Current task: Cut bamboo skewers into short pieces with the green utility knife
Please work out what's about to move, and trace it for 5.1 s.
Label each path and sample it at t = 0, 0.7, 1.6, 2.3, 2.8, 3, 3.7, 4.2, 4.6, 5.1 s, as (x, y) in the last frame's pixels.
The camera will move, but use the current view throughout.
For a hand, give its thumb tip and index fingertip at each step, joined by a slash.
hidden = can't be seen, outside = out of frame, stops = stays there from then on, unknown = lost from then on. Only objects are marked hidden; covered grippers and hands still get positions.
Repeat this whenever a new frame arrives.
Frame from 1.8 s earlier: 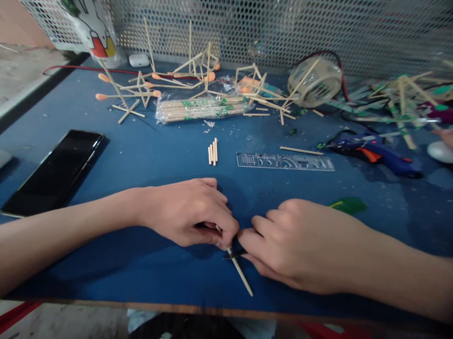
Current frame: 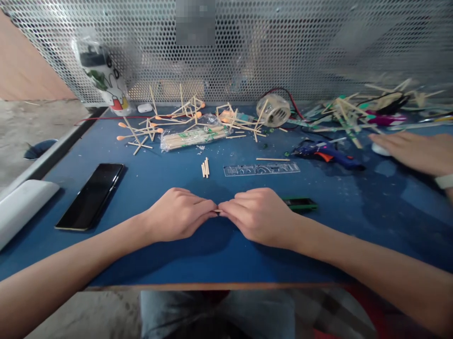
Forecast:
bamboo skewer: (218, 211) (220, 218) (221, 220) (218, 201) (219, 205) (219, 216) (221, 223) (220, 221) (219, 216) (218, 205)
left hand: (214, 213)/(210, 215) (212, 220)/(217, 226) (212, 222)/(216, 229) (211, 206)/(216, 200) (212, 208)/(212, 203) (215, 218)/(208, 217) (212, 221)/(202, 229) (210, 220)/(203, 229) (208, 218)/(214, 220) (212, 206)/(208, 209)
right hand: (224, 213)/(227, 217) (228, 222)/(226, 226) (228, 222)/(234, 225) (227, 203)/(224, 204) (224, 208)/(223, 205) (226, 218)/(229, 219) (225, 228)/(229, 230) (226, 226)/(229, 234) (225, 217)/(229, 220) (228, 205)/(230, 209)

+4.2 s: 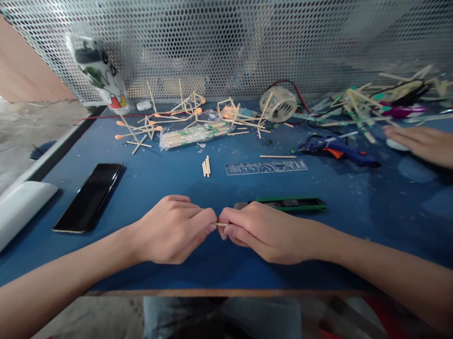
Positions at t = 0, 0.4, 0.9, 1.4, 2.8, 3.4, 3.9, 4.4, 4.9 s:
green utility knife: (283, 205) (283, 205) (283, 205) (283, 205) (264, 205) (266, 201) (250, 210) (251, 206) (252, 206)
bamboo skewer: (221, 224) (220, 218) (219, 206) (220, 201) (222, 218) (214, 232) (210, 241) stops
left hand: (210, 224)/(203, 233) (209, 222)/(215, 224) (213, 208)/(209, 211) (211, 204)/(205, 208) (209, 210)/(213, 214) (206, 221)/(210, 227) (205, 229)/(209, 234) stops
right hand: (227, 230)/(231, 238) (226, 220)/(231, 222) (229, 207)/(232, 211) (228, 202)/(225, 200) (232, 220)/(242, 210) (248, 211)/(245, 209) (235, 224)/(233, 216) (225, 226)/(227, 223) (224, 227)/(227, 223)

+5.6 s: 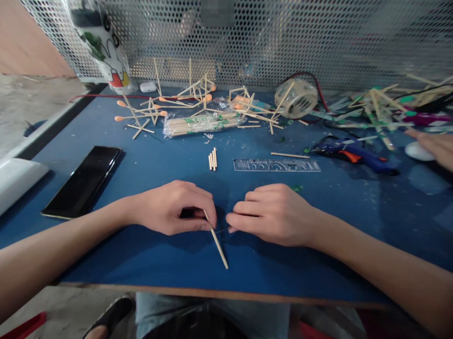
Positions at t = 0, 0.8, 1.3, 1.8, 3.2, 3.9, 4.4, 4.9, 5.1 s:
green utility knife: (265, 207) (251, 228) (261, 195) (250, 217) (247, 219) (247, 216) (242, 220) (243, 220) (246, 217)
right hand: (232, 227)/(234, 222) (245, 231)/(241, 227) (247, 204)/(245, 193) (244, 224)/(255, 212) (244, 221)/(255, 216) (244, 219)/(254, 212) (242, 218)/(252, 213) (242, 218)/(252, 214) (244, 216)/(254, 212)

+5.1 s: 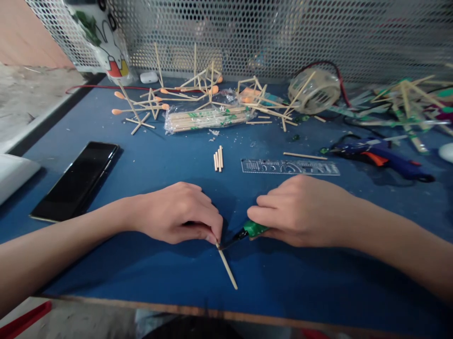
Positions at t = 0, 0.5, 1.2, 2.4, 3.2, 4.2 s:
green utility knife: (256, 228) (250, 234) (250, 235) (254, 234) (249, 239) (246, 240)
right hand: (255, 228)/(264, 222) (252, 232)/(261, 224) (252, 229)/(258, 223) (249, 243)/(262, 232) (249, 239)/(260, 226) (249, 239)/(259, 226)

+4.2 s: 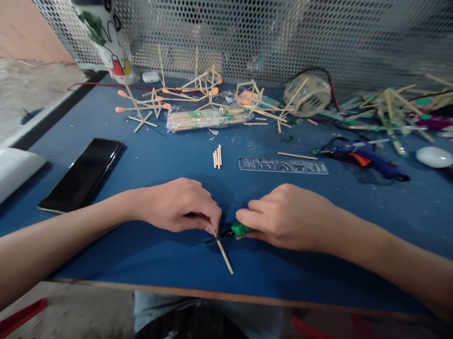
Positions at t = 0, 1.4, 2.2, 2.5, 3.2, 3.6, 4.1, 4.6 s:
green utility knife: (243, 229) (243, 228) (256, 221) (247, 226) (258, 218) (258, 219) (251, 224) (248, 224)
right hand: (246, 226)/(255, 217) (247, 224)/(256, 219) (248, 227)/(262, 219) (244, 229)/(254, 220) (255, 220)/(268, 215) (256, 220)/(268, 215) (249, 224)/(262, 222) (247, 224)/(258, 219)

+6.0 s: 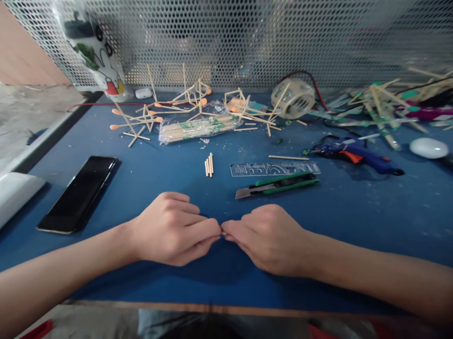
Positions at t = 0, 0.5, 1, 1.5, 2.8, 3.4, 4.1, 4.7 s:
bamboo skewer: (223, 233) (224, 239) (230, 256) (231, 234) (241, 230) stops
short bamboo piece: hidden hidden (220, 252) (218, 244) (204, 172) (207, 169) stops
left hand: (215, 233)/(212, 234) (217, 242)/(212, 244) (212, 244)/(216, 255) (213, 242)/(219, 244) (194, 166)/(202, 156) (211, 178)/(202, 167) (202, 172)/(208, 161) (204, 169)/(208, 162)
right hand: (231, 237)/(233, 239) (235, 242)/(229, 243) (240, 248)/(234, 254) (234, 239)/(235, 232) (254, 198)/(250, 187) stops

